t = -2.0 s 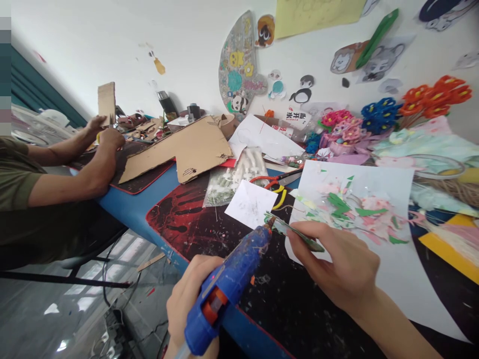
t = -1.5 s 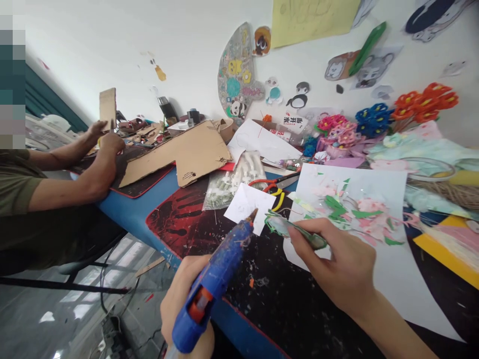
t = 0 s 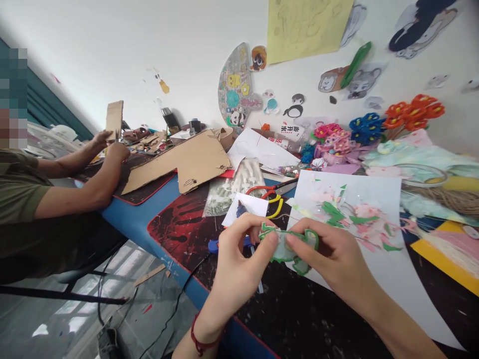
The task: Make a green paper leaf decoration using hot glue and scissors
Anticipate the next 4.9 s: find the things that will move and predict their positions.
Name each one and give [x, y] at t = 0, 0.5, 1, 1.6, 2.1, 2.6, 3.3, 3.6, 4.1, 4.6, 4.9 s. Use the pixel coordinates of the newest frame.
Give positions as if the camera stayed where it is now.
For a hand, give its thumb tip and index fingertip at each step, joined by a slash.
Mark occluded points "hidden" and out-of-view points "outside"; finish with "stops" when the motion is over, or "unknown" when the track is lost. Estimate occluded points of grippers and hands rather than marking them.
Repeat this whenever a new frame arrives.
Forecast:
green paper leaf decoration: [284, 246] [284, 246] [284, 246] [284, 248] [285, 248] [296, 230] [424, 224] [398, 227] [383, 233] [379, 233] [379, 231]
left hand: [277, 230]/[275, 233] [275, 228]/[274, 236] [274, 228]/[272, 240] [281, 230]/[277, 241] [280, 231]/[277, 241] [299, 236]/[293, 233] [427, 210]/[410, 223] [398, 210]/[380, 224] [379, 219]/[362, 230] [378, 221]/[357, 232] [375, 219]/[356, 231]
right hand: [285, 235]/[293, 252] [285, 236]/[292, 253] [284, 236]/[291, 252] [283, 237]/[287, 252] [283, 237]/[287, 253] [302, 222]/[306, 237] [445, 212]/[426, 212] [425, 216]/[410, 216] [403, 209]/[396, 219] [400, 214]/[396, 216] [401, 214]/[390, 217]

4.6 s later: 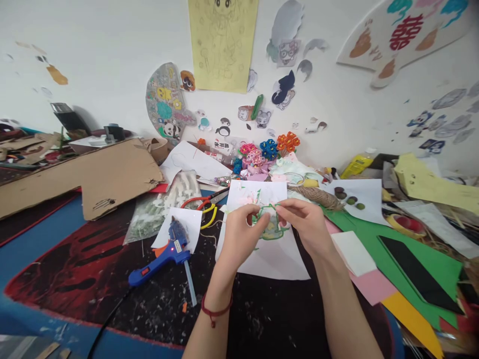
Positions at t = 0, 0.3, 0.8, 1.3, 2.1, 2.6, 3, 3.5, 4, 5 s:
green paper leaf decoration: [269, 222] [269, 221] [268, 219] [269, 221] [269, 217] [276, 207] [278, 206] [275, 201] [273, 199] [278, 203]
left hand: [268, 214]/[258, 225] [267, 213]/[258, 224] [264, 210]/[256, 223] [265, 212]/[258, 225] [264, 212]/[264, 216] [245, 210]/[250, 197] [267, 210]/[267, 209] [269, 211]/[266, 215] [265, 209]/[264, 213] [267, 209]/[269, 213]
right hand: [277, 207]/[277, 209] [277, 207]/[275, 210] [273, 213]/[272, 218] [272, 218]/[273, 219] [278, 208]/[278, 217] [286, 202]/[287, 207] [287, 201]/[287, 205] [276, 211]/[279, 218] [277, 212]/[276, 216] [276, 211]/[276, 209]

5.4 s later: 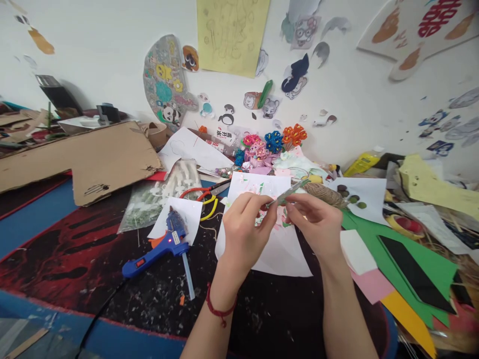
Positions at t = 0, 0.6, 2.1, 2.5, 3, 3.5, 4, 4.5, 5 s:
blue hot glue gun: [171, 240] [171, 240] [153, 249] [142, 297] [149, 296] [156, 308] [155, 310] [157, 309] [152, 310]
green paper leaf decoration: [286, 194] [286, 194] [189, 198] [196, 197] [191, 205] [198, 214] [203, 217] [201, 213] [200, 211]
left hand: [273, 201]/[276, 207] [274, 202]/[276, 207] [129, 268]/[138, 242] [118, 322]/[141, 278] [123, 309]/[148, 284] [119, 320]/[148, 290] [104, 326]/[148, 296] [106, 326]/[147, 299] [107, 320]/[142, 298]
right hand: [286, 206]/[285, 201] [284, 203]/[283, 202] [194, 211]/[200, 215] [198, 212]/[202, 217] [192, 225]/[196, 231] [194, 229]/[195, 231] stops

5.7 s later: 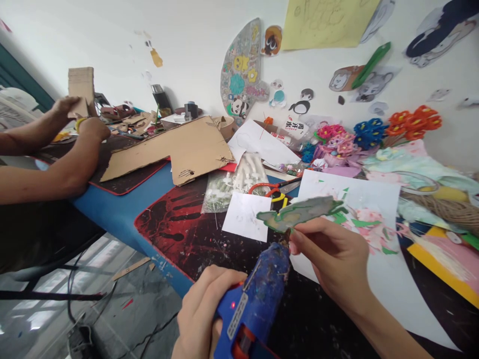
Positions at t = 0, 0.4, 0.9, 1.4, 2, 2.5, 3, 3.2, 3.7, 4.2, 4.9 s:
blue hot glue gun: [256, 301] [255, 302] [253, 300] [260, 302] [259, 302] [254, 300] [255, 301] [256, 301] [229, 285] [254, 235] [299, 266]
green paper leaf decoration: [298, 213] [299, 213] [297, 211] [296, 213] [294, 214] [295, 212] [296, 211] [297, 211] [306, 197] [327, 197] [321, 214]
left hand: [224, 311]/[244, 284] [222, 314]/[243, 286] [221, 307]/[241, 282] [230, 332]/[246, 285] [228, 326]/[246, 285] [219, 302]/[241, 286] [223, 310]/[243, 285] [220, 310]/[241, 284] [214, 294]/[226, 265] [243, 242]/[241, 226] [321, 236]/[284, 188]
right hand: [290, 234]/[293, 234] [290, 234]/[294, 234] [289, 234]/[293, 236] [290, 234]/[293, 237] [289, 235]/[292, 238] [289, 234]/[292, 236] [290, 233]/[293, 238] [290, 233]/[293, 237] [302, 221]/[303, 227] [334, 226]/[336, 234] [332, 241]/[339, 256]

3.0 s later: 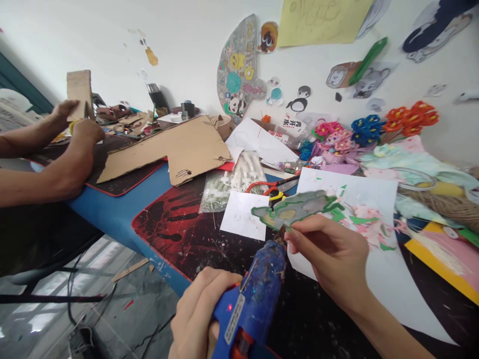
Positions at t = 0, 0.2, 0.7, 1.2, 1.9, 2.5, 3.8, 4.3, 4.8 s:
blue hot glue gun: [253, 300] [254, 300] [227, 285] [251, 233] [247, 239] stops
green paper leaf decoration: [293, 209] [294, 209] [303, 195] [324, 195] [318, 211] [314, 214] [333, 219] [332, 218] [335, 221]
left hand: [219, 311]/[240, 284] [216, 311]/[239, 284] [211, 294]/[224, 265] [242, 242]/[240, 225] [319, 234]/[281, 187] [313, 234]/[283, 188] [319, 237]/[302, 205] stops
right hand: [287, 232]/[290, 236] [288, 232]/[290, 236] [299, 220]/[300, 225] [331, 223]/[333, 231] [329, 239]/[336, 254] [327, 241]/[338, 257] [328, 240]/[338, 246] [324, 242]/[338, 247] [330, 247]/[338, 251]

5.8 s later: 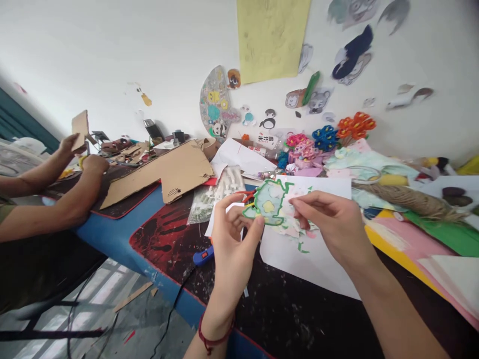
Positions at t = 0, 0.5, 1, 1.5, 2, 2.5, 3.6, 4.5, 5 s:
green paper leaf decoration: [269, 200] [334, 169] [336, 175] [325, 175] [323, 176] [325, 177] [329, 179] [348, 191] [361, 185]
left hand: [265, 216]/[245, 198] [333, 185]/[307, 175] [330, 189]/[309, 175] [321, 190]/[304, 179] [318, 191]/[302, 181] [320, 191]/[304, 181] [325, 193]/[307, 182] [353, 210]/[344, 189] [326, 186]/[338, 198]
right hand: [292, 201]/[295, 208] [393, 171]/[388, 176] [340, 185]/[338, 189] [345, 181]/[345, 184] [356, 175]/[354, 197] [337, 187]/[339, 190] [344, 184]/[344, 188] [348, 190]/[335, 187] [364, 185]/[367, 187]

